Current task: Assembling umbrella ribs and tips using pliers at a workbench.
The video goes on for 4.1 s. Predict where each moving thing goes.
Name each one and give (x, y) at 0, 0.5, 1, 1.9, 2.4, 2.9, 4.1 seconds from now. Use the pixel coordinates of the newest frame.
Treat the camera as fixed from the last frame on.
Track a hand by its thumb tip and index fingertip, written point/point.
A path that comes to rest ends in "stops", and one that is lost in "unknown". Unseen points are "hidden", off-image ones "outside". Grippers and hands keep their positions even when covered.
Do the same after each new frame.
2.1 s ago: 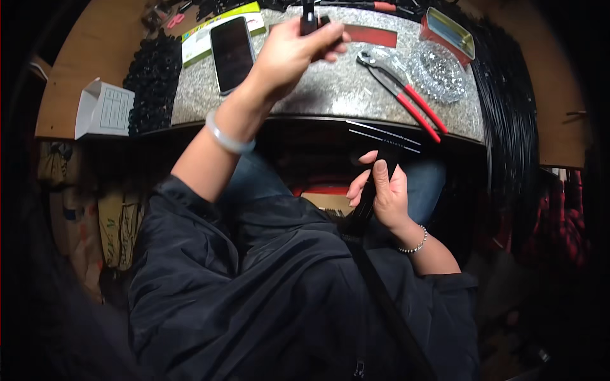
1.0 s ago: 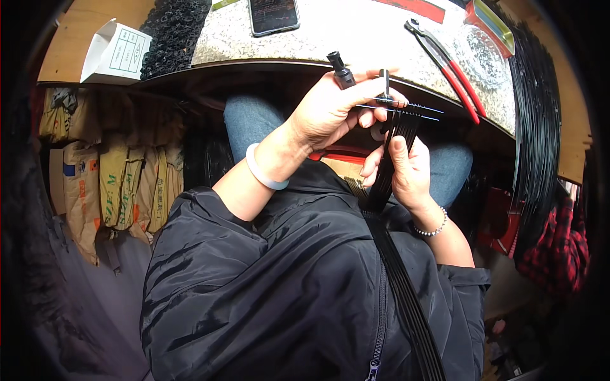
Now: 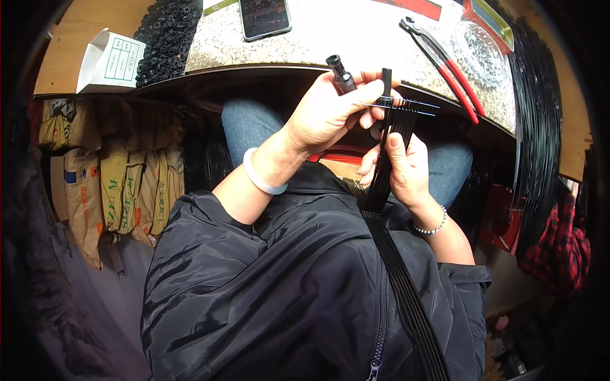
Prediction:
black plastic umbrella runner: (341, 75) (335, 75) (338, 81) (320, 96) (330, 103) (339, 92) (331, 39)
left hand: (378, 83)/(392, 86) (375, 78)/(391, 86) (385, 89)/(397, 87) (352, 91)/(384, 89) (377, 119)/(387, 94) (383, 115)/(391, 89) (343, 32)/(372, 35)

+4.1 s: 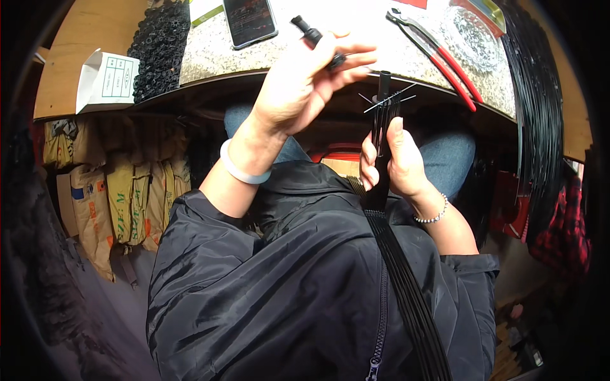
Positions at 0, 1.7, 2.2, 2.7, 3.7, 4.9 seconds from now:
bundle of black umbrella ribs: (377, 193) (377, 193) (377, 193) (377, 192) (377, 194) (398, 252)
black plastic umbrella runner: (315, 40) (381, 58) (382, 56) (382, 58) (385, 62) (437, 204)
left hand: (326, 32)/(357, 31) (386, 64)/(396, 77) (382, 74)/(393, 77) (383, 77)/(396, 82) (389, 82)/(399, 86) (399, 221)/(427, 188)
right hand: (400, 115)/(369, 162) (399, 114)/(368, 157) (400, 114)/(369, 155) (402, 115)/(370, 158) (396, 123)/(372, 159) (394, 221)/(377, 191)

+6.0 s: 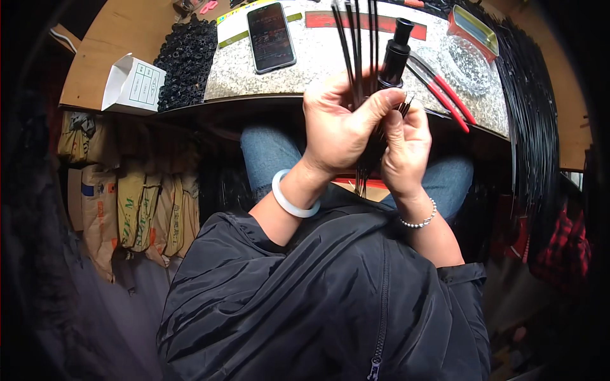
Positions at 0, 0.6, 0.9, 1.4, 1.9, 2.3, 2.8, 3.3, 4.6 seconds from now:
bundle of black umbrella ribs: (370, 124) (369, 134) (368, 135) (364, 135) (365, 135) (367, 135) (364, 135) (363, 133) (342, 90)
black plastic umbrella runner: (396, 54) (385, 57) (383, 58) (373, 53) (372, 51) (369, 53) (370, 56) (369, 60) (364, 52)
left hand: (394, 95)/(387, 71) (384, 92)/(380, 73) (374, 93)/(378, 72) (376, 94)/(366, 64) (378, 92)/(368, 71) (382, 100)/(370, 64) (379, 94)/(378, 71) (373, 103)/(376, 71) (397, 98)/(397, 78)
right hand: (393, 112)/(388, 100) (388, 115)/(383, 101) (389, 104)/(377, 103) (382, 114)/(379, 103) (380, 112)/(376, 98) (377, 108)/(372, 97) (378, 107)/(376, 98) (384, 106)/(374, 99) (383, 107)/(394, 85)

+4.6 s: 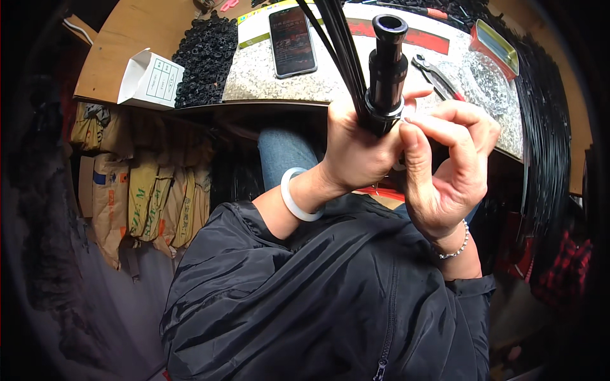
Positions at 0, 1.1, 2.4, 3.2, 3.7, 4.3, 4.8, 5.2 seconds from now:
bundle of black umbrella ribs: (363, 110) (316, 90) (322, 101) (329, 105) (335, 104) (333, 97) (367, 115) (364, 113)
black plastic umbrella runner: (387, 71) (316, 48) (334, 55) (345, 61) (350, 61) (347, 46) (391, 71) (390, 78)
red-handled pliers: (438, 79) (445, 91) (420, 150) (417, 168) (418, 152) (446, 140) (467, 73) (474, 81)
left hand: (416, 122)/(418, 100) (369, 87)/(386, 66) (378, 99)/(381, 77) (388, 116)/(396, 87) (374, 124)/(394, 114) (375, 89)/(392, 78) (409, 130)/(422, 94) (399, 128)/(415, 99)
right hand: (402, 131)/(415, 110) (460, 115)/(468, 112) (442, 193)/(455, 145) (434, 249)/(431, 213) (443, 200)/(430, 148) (464, 178)/(472, 160) (390, 129)/(398, 109) (394, 132)/(408, 104)

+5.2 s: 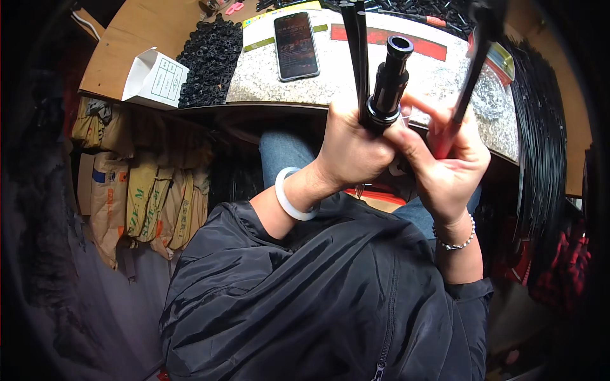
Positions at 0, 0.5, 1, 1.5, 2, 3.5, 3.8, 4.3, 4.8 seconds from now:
bundle of black umbrella ribs: (366, 114) (319, 85) (339, 88) (338, 101) (349, 107) (353, 106) (372, 102) (360, 95) (372, 94)
black plastic umbrella runner: (391, 81) (326, 40) (352, 45) (357, 63) (372, 73) (378, 77) (402, 81) (379, 67) (394, 65)
red-handled pliers: (469, 84) (449, 121) (433, 118) (429, 149) (424, 174) (429, 157) (431, 162) (474, 79) (485, 72)
left hand: (399, 128)/(414, 101) (358, 71)/(369, 57) (374, 79)/(387, 66) (387, 103)/(401, 85) (394, 113)/(410, 107) (392, 121)/(412, 98) (404, 122)/(422, 101) (399, 97)/(415, 89) (411, 94)/(425, 84)
right hand: (394, 131)/(408, 105) (466, 161)/(469, 143) (465, 158)/(483, 156) (443, 193)/(456, 146) (430, 257)/(422, 221) (444, 192)/(426, 169) (433, 182)/(429, 206) (487, 96)/(497, 96) (501, 91)/(501, 85)

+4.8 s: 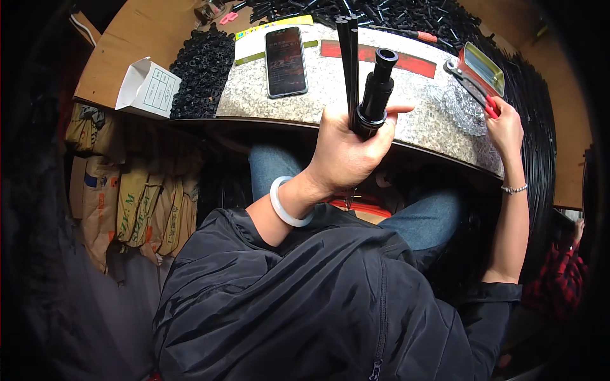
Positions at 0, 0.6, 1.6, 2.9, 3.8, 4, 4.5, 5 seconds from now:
bundle of black umbrella ribs: (355, 119) (359, 125) (348, 142) (342, 136) stops
black plastic umbrella runner: (377, 90) (381, 99) (372, 118) (359, 104) stops
red-handled pliers: (473, 89) (476, 101) (469, 167) (391, 248) (392, 242) (396, 243) (392, 239) (443, 189)
left hand: (393, 119)/(407, 109) (397, 126)/(411, 117) (390, 141)/(404, 123) (388, 148)/(396, 126) (385, 141)/(396, 118) (392, 147)/(394, 126) (389, 147)/(393, 124) (390, 148)/(386, 124)
right hand: (488, 107)/(488, 101) (481, 109)/(482, 101) (398, 138)/(405, 135) (362, 156)/(379, 143) (372, 149)/(380, 138) (362, 156)/(377, 140) (370, 147)/(378, 136) (367, 147)/(373, 131)

